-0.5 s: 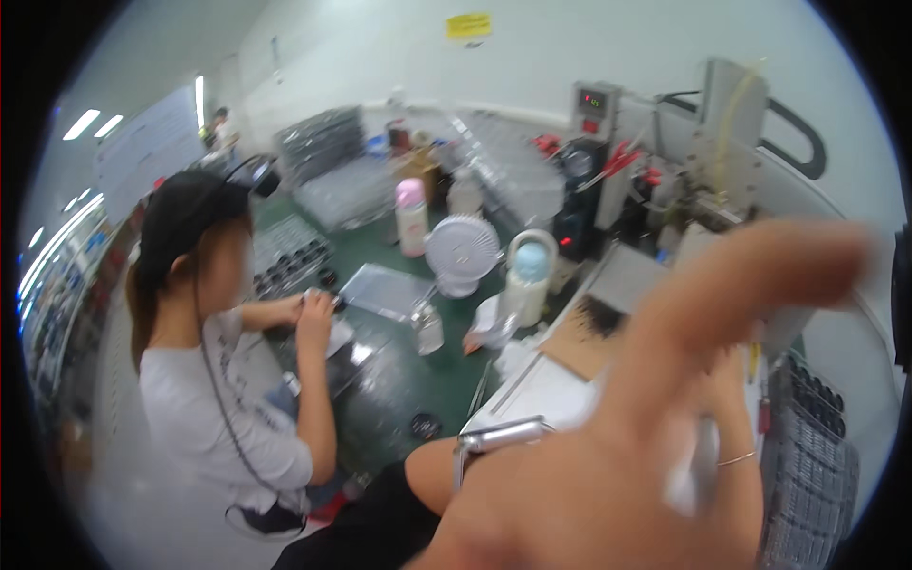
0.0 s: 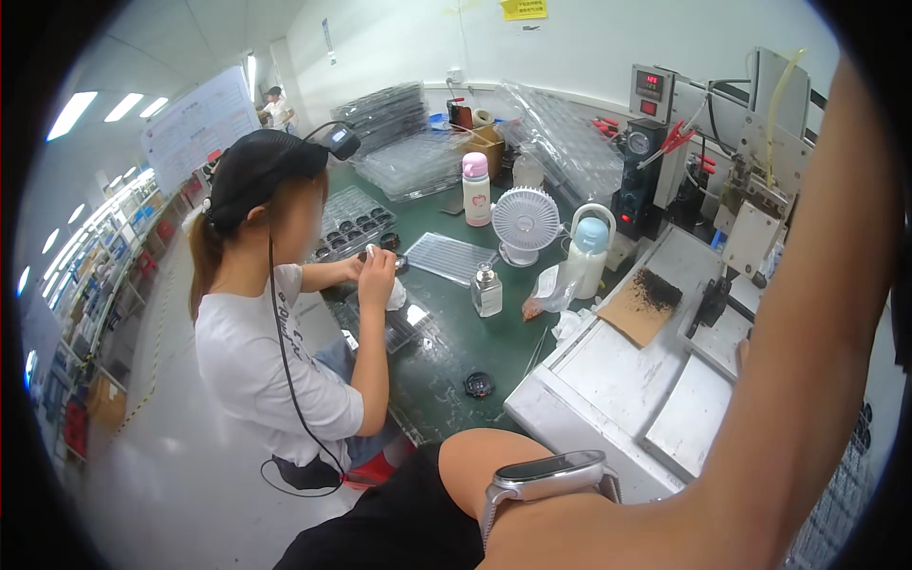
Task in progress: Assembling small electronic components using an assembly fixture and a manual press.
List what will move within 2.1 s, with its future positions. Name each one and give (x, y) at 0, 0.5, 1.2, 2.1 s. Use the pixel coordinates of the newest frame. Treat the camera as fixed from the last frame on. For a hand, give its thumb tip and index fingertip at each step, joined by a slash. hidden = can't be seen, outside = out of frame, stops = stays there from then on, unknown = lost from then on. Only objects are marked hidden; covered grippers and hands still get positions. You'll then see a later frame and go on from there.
left hand: (630, 520)/(715, 371) (712, 486)/(744, 352) (617, 364)/(614, 345) (622, 401)/(618, 352)
right hand: (746, 344)/(759, 327) (745, 346)/(758, 332) (735, 358)/(747, 350) (719, 358)/(734, 352)

